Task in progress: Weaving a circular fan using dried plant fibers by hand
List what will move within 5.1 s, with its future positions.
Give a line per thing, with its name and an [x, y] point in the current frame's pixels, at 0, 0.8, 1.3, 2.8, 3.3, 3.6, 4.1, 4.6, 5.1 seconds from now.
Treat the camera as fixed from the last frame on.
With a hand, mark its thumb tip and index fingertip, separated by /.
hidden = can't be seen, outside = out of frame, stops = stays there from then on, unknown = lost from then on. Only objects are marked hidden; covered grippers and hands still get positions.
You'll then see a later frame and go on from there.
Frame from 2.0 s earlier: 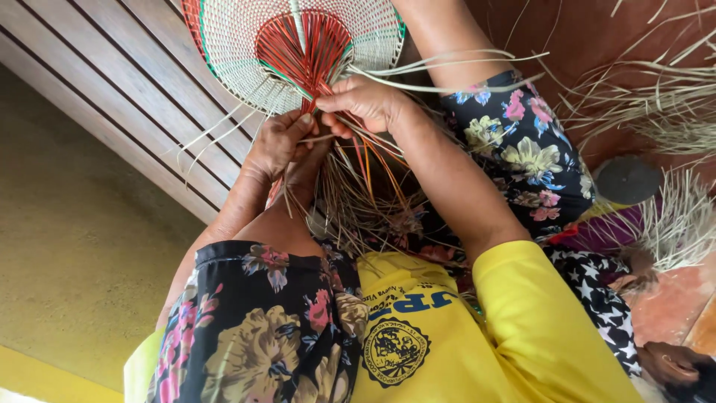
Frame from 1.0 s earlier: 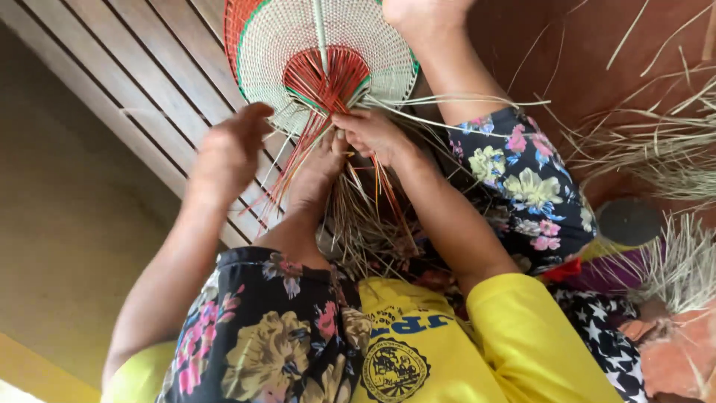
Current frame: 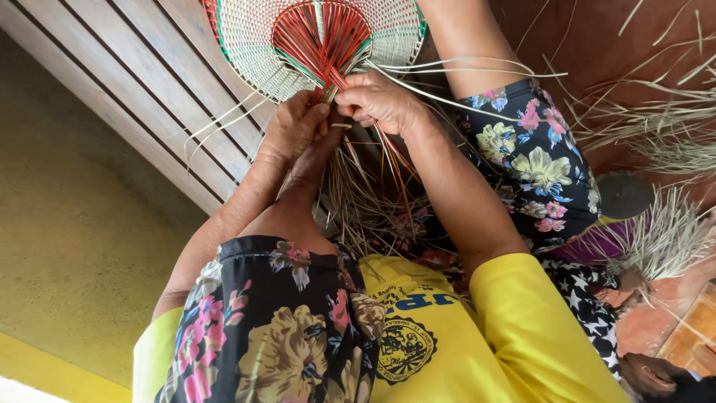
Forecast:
left hand: [323, 108]/[323, 113] [320, 105]/[326, 105] [327, 101]/[316, 117] [327, 82]/[323, 56] [330, 106]/[319, 93] [331, 104]/[319, 114] [329, 93]/[320, 98] [328, 81]/[317, 100] [331, 84]/[323, 98]
right hand: [334, 98]/[343, 99] [324, 88]/[324, 90] [317, 93]/[327, 100] [340, 105]/[339, 108] [336, 100]/[327, 96] [337, 103]/[329, 96] [338, 99]/[342, 79] [418, 207]/[428, 224] [357, 108]/[341, 96]

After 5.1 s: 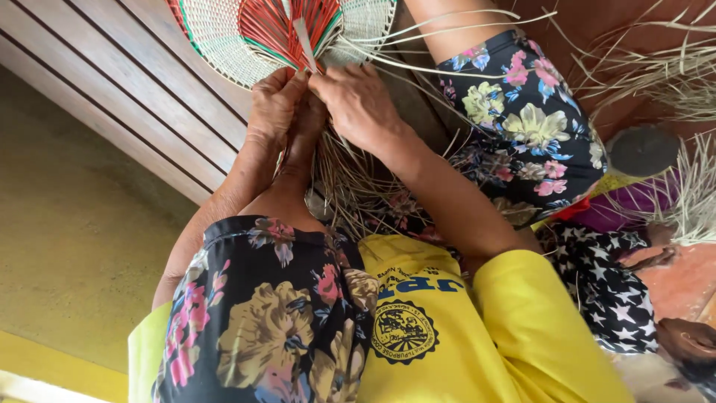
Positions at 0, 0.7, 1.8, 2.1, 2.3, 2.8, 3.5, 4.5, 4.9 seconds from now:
right hand: [335, 94]/[317, 83] [316, 88]/[322, 90] [312, 51]/[331, 65] [335, 114]/[332, 113] [316, 65]/[331, 47] [334, 70]/[344, 89] [298, 149]/[326, 164] [321, 69]/[340, 89] [323, 88]/[315, 87]

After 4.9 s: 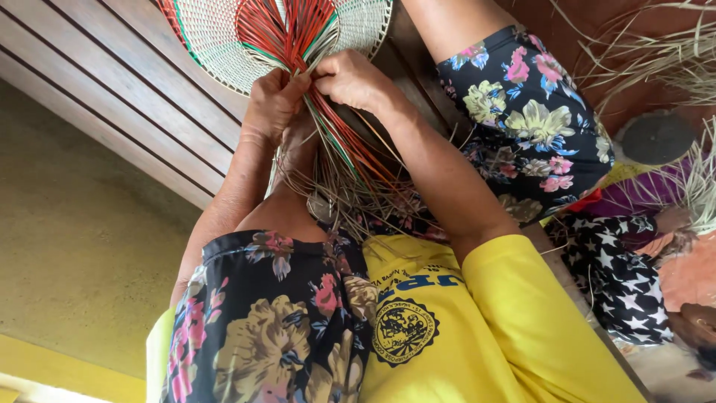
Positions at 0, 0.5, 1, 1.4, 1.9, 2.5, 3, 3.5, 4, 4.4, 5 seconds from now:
left hand: [308, 74]/[288, 91] [305, 71]/[291, 92] [300, 73]/[295, 98] [301, 78]/[296, 87] [283, 121]/[280, 110] [217, 153]/[203, 137] [292, 81]/[295, 87] [299, 114]/[305, 120] [290, 127]/[298, 136] [302, 81]/[301, 95] [301, 111]/[307, 111]
right hand: [317, 87]/[310, 86] [334, 94]/[353, 98] [323, 96]/[309, 85] [296, 57]/[301, 102] [306, 84]/[308, 93] [294, 92]/[299, 85] [306, 101]/[298, 92] [302, 98]/[293, 92] [295, 103]/[293, 90] [302, 107]/[288, 91] [317, 111]/[302, 101]

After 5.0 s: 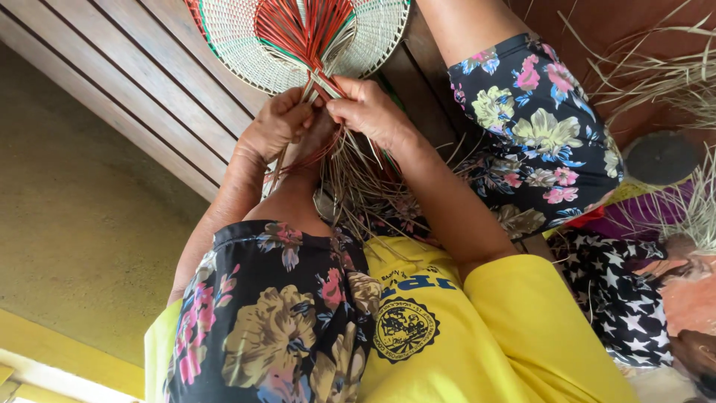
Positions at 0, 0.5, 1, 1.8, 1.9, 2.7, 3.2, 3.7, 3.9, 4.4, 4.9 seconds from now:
left hand: [313, 107]/[319, 108] [320, 84]/[315, 98] [316, 85]/[324, 90] [317, 82]/[322, 90] [318, 83]/[324, 88] [320, 93]/[328, 91] [320, 83]/[323, 91] [323, 92]/[329, 84] [323, 92]/[330, 86] [313, 79]/[313, 98] [310, 74]/[312, 98]
right hand: [329, 108]/[315, 98] [340, 118]/[328, 89] [441, 214]/[444, 190] [329, 85]/[341, 103] [322, 93]/[330, 103] [340, 110]/[348, 121] [330, 89]/[339, 105] [335, 98]/[340, 107] [329, 104]/[331, 113] [330, 85]/[327, 74] [339, 74]/[341, 77]

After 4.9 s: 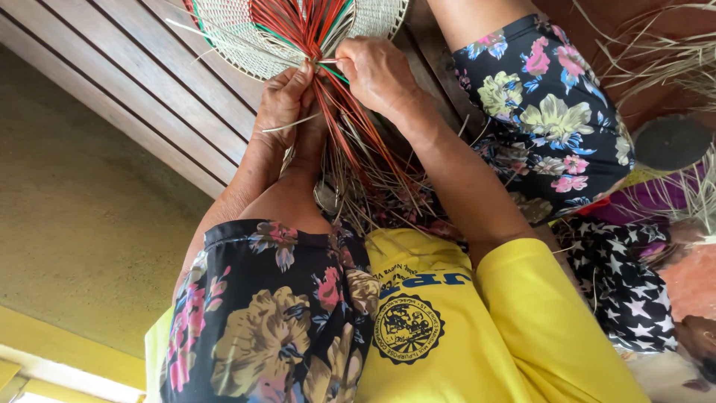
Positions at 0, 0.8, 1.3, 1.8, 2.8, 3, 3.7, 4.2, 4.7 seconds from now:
round woven fan with loose fiber ends: [300, 23] [301, 28] [302, 23] [301, 25] [298, 12] [298, 8] [297, 14] stops
left hand: [309, 63]/[311, 88] [318, 65]/[302, 91] [317, 68]/[304, 89] [323, 67]/[309, 93] [320, 79]/[322, 84] [320, 77]/[323, 92] [320, 72]/[313, 93] [312, 76]/[315, 79] [317, 84]/[319, 98]
right hand: [339, 63]/[341, 66] [339, 97]/[346, 113] [327, 78]/[321, 74] [347, 87]/[360, 101] [329, 82]/[340, 91] [351, 79]/[354, 87] [366, 93]/[349, 104] [325, 96]/[329, 101] [310, 75]/[316, 86]

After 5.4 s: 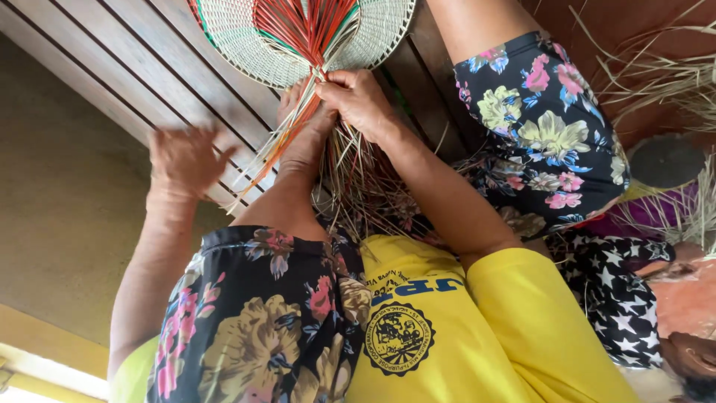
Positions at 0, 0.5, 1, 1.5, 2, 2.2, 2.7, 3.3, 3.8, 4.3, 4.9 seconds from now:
left hand: [239, 139]/[229, 129] [310, 75]/[312, 74] [311, 98]/[319, 97] [334, 123]/[328, 146] [324, 75]/[301, 99] [318, 82]/[319, 93] [310, 94]/[313, 102] [313, 89]/[314, 94] [320, 84]/[320, 93] [321, 91]/[321, 89] [316, 87]/[321, 93]
right hand: [316, 91]/[313, 91] [316, 90]/[318, 94] [323, 99]/[315, 93] [316, 94]/[306, 88] [315, 102]/[312, 92] [314, 105]/[306, 83] [321, 106]/[304, 76] [331, 109]/[325, 104] [359, 152]/[370, 158] [338, 107]/[329, 96] [327, 95]/[332, 100]

